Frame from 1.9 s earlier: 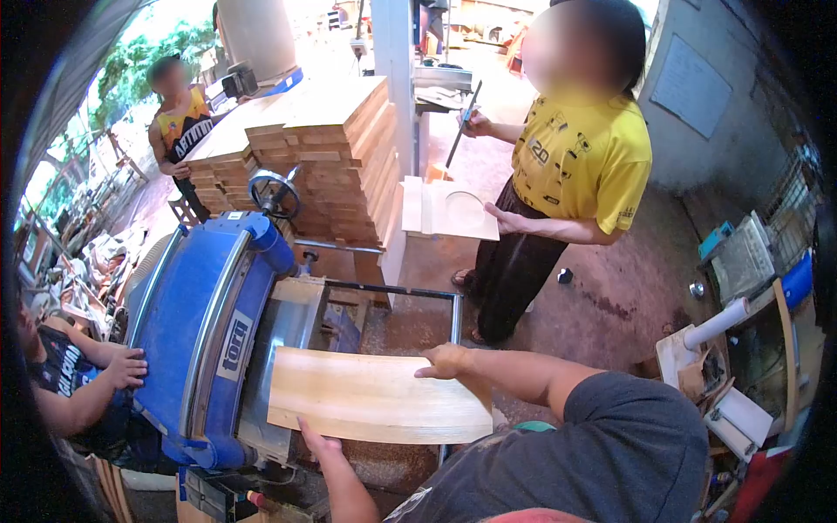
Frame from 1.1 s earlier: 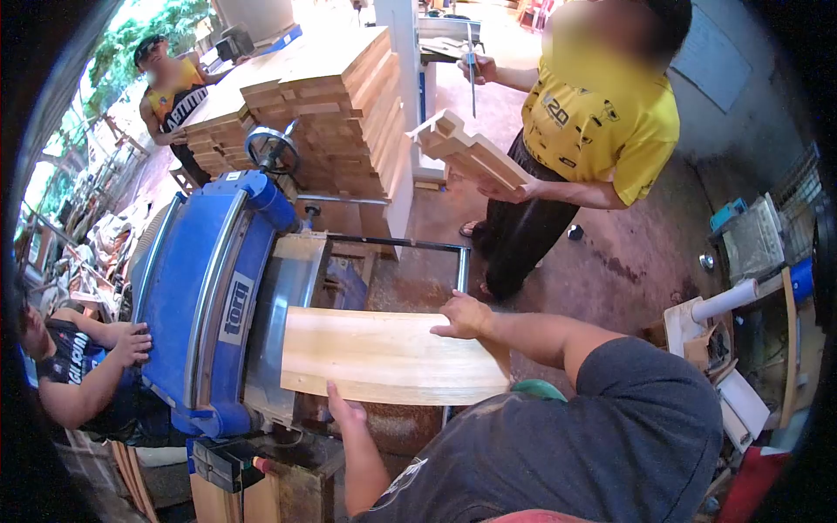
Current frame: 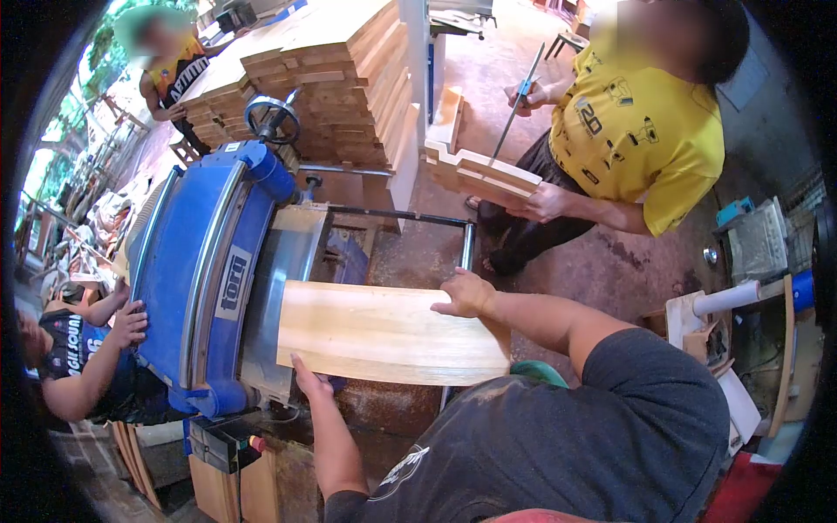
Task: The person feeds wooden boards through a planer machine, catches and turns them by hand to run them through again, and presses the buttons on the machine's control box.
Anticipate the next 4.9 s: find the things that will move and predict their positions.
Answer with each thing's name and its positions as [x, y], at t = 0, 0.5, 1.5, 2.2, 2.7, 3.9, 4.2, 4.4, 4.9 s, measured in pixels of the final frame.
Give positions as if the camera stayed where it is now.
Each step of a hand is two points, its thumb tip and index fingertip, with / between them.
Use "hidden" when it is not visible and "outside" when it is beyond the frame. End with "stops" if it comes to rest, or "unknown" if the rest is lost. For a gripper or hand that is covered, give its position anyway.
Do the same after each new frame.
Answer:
pale wooden board: [392, 333] [390, 335] [386, 342] [377, 349] [378, 345] [355, 406] [364, 395] [368, 374] [359, 354]
left hand: [291, 355]/[303, 350] [299, 357]/[308, 350] [286, 361]/[298, 353] [359, 377]/[361, 369] [399, 371]/[383, 376] [320, 417]/[308, 397] [335, 410]/[323, 395] [343, 389]/[343, 379] [399, 378]/[392, 375]
right hand: [435, 309]/[449, 295] [432, 310]/[446, 296] [429, 323]/[443, 309] [421, 329]/[430, 309] [417, 321]/[428, 312] [449, 444]/[411, 413] [461, 407]/[428, 379] [451, 373]/[424, 334] [410, 332]/[414, 316]

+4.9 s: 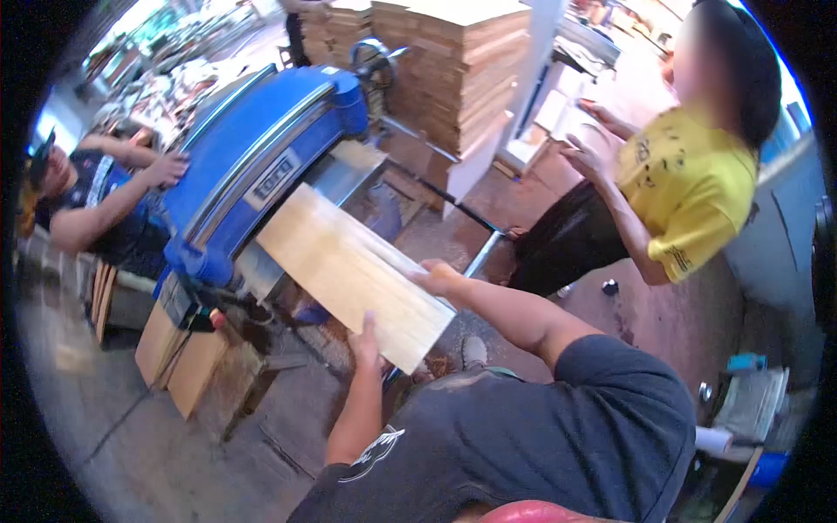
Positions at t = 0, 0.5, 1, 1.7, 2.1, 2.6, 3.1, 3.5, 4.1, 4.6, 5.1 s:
pale wooden board: [356, 276] [338, 246] [326, 245] [320, 230] [317, 227] [313, 223] [307, 211] stops
tan wooden board: [196, 370] [196, 370] [196, 370] [196, 370] [196, 370] [196, 370] [196, 370] [196, 370] [185, 366] [173, 311] [170, 328]
left hand: [378, 313]/[373, 310] [338, 270]/[338, 276] [326, 259]/[330, 269] [365, 271]/[336, 249] [354, 264]/[333, 241] [343, 256]/[328, 234] [346, 363]/[329, 347] [324, 432]/[309, 429] [197, 338]/[198, 338] [212, 275]/[213, 275] [203, 297]/[204, 297]
right hand: [410, 275]/[419, 267] [392, 246]/[405, 257] [373, 237]/[393, 248] [432, 294]/[446, 284] [434, 284]/[441, 280] [438, 283]/[448, 282] [439, 280]/[445, 279] [427, 285]/[435, 280] [281, 324]/[286, 309] [280, 324]/[283, 314] [278, 327]/[279, 318]

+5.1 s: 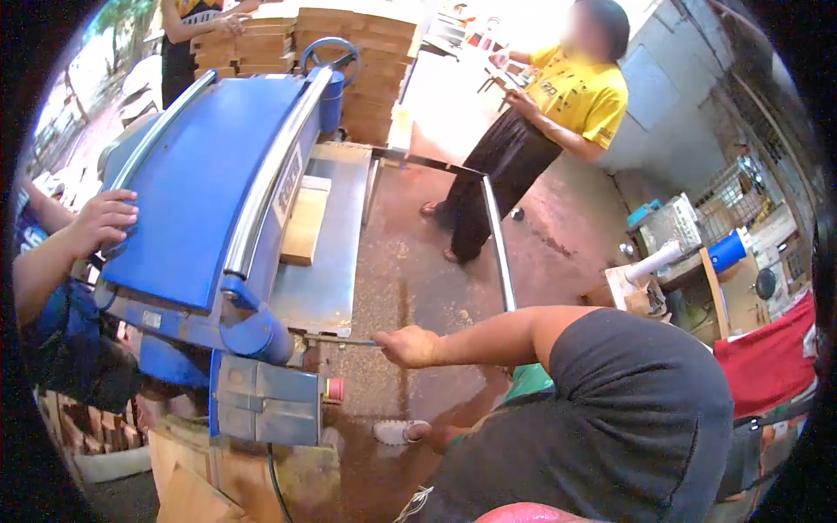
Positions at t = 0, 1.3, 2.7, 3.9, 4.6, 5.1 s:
tan wooden board: [199, 501] [505, 429] [494, 281] [426, 225] [420, 221] [423, 228]
left hand: [205, 428]/[204, 430] [535, 383]/[522, 393] [569, 328]/[552, 335] [438, 244]/[424, 252] [442, 250]/[430, 262] [398, 240]/[388, 249]
right hand: [386, 356]/[378, 346] [446, 148]/[439, 124] [535, 254]/[514, 258] [416, 46]/[420, 32] [472, 200]/[452, 196] [471, 209]/[462, 210]

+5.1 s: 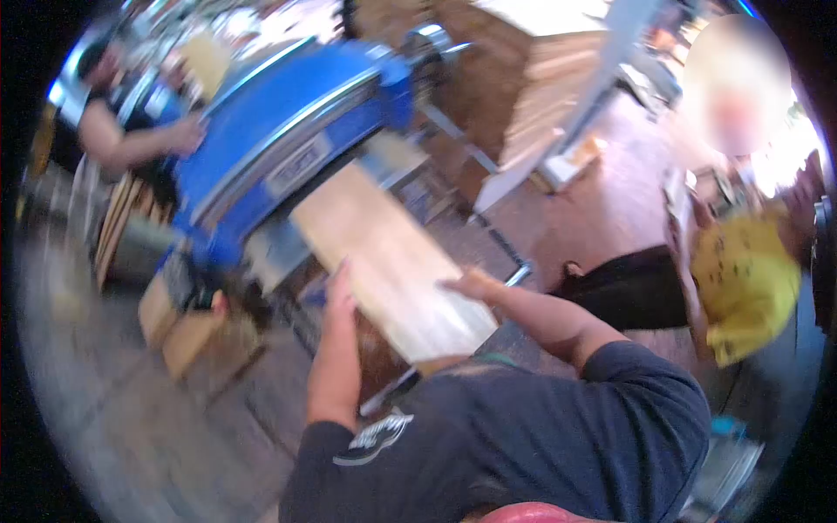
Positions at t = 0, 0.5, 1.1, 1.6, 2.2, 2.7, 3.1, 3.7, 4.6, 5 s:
tan wooden board: [390, 265] [393, 268] [393, 265] [397, 265] [397, 268] [398, 266] [398, 268] [393, 266] [386, 275] [398, 284]
left hand: [349, 258]/[356, 258] [367, 286]/[336, 260] [364, 293]/[363, 241] [364, 287]/[366, 243] [366, 287]/[364, 242] [365, 288]/[366, 245] [364, 287]/[364, 245] [365, 303]/[358, 267] [406, 318]/[376, 291] [416, 334]/[385, 304]
right hand: [440, 285]/[452, 279] [439, 285]/[448, 268] [434, 36]/[461, 9] [390, 41]/outside [493, 50]/[512, 30] [522, 65]/[542, 62] [526, 78]/[549, 54] [439, 252]/[441, 214] [426, 292]/[444, 289] [436, 305]/[446, 292]

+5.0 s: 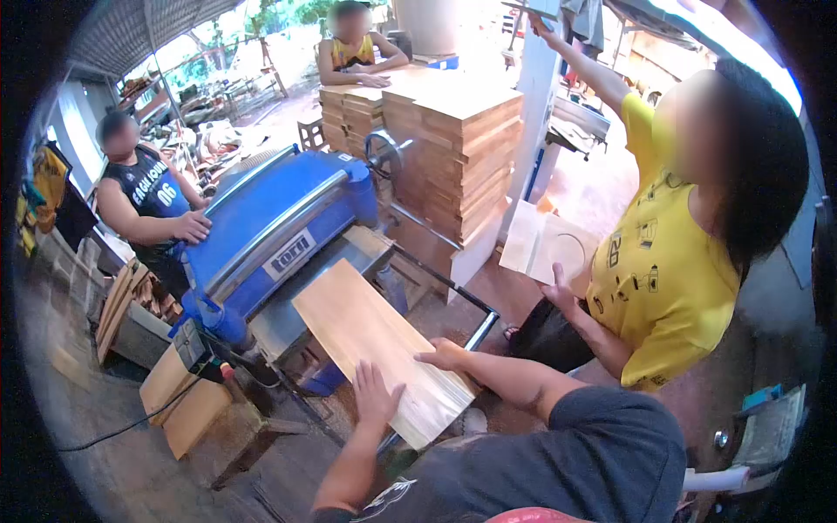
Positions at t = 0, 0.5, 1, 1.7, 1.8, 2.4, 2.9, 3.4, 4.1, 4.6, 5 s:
left hand: [403, 388]/[371, 365] [336, 301]/[310, 290] [338, 316]/[312, 301] [335, 330]/[312, 313] [337, 340]/[315, 320] [327, 410]/[323, 405] [328, 401]/[320, 401] stops
right hand: [416, 359]/[425, 351] [400, 374]/[420, 362] [390, 377]/[415, 362] [390, 378]/[413, 361] [397, 374]/[416, 358] [410, 348]/[422, 340] [353, 72]/[381, 34] [360, 159]/[363, 114] [391, 381]/[398, 355] unknown

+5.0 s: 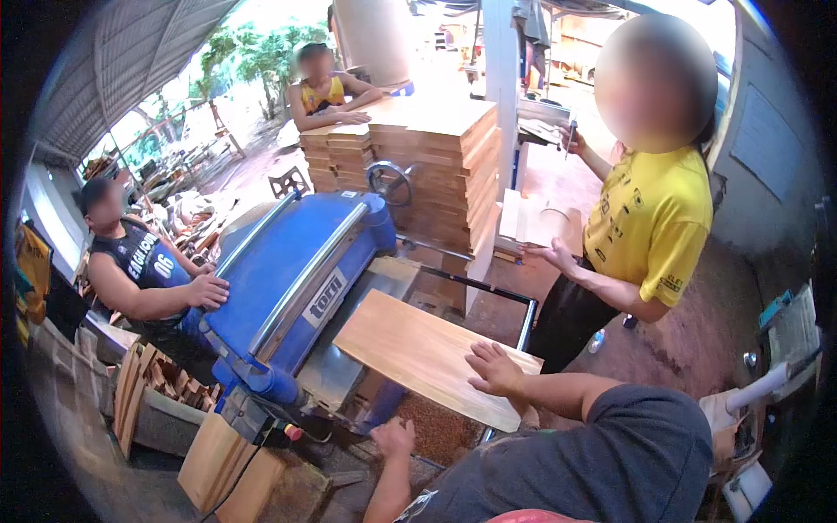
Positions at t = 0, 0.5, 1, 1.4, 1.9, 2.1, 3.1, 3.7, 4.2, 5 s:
tan wooden board: [435, 360] [437, 361] [428, 360] [418, 353] [403, 342] [397, 338] [388, 329] [378, 326] [373, 324] [351, 337]
left hand: [410, 423]/[401, 425] [411, 387]/[407, 389] [411, 371]/[410, 366] [451, 380]/[445, 381] [420, 372]/[425, 373] [410, 370]/[412, 372] [433, 397]/[426, 404] [434, 432]/[424, 440] [433, 431]/[425, 438] [391, 491]/[379, 488]
right hand: [472, 381]/[470, 356] [495, 408]/[485, 376] [515, 378]/[493, 375] [498, 369]/[478, 363] [464, 358]/[446, 352] [456, 355]/[436, 347] [431, 347]/[409, 339] [412, 341]/[398, 336] [423, 361]/[405, 343] [393, 442]/[382, 416]

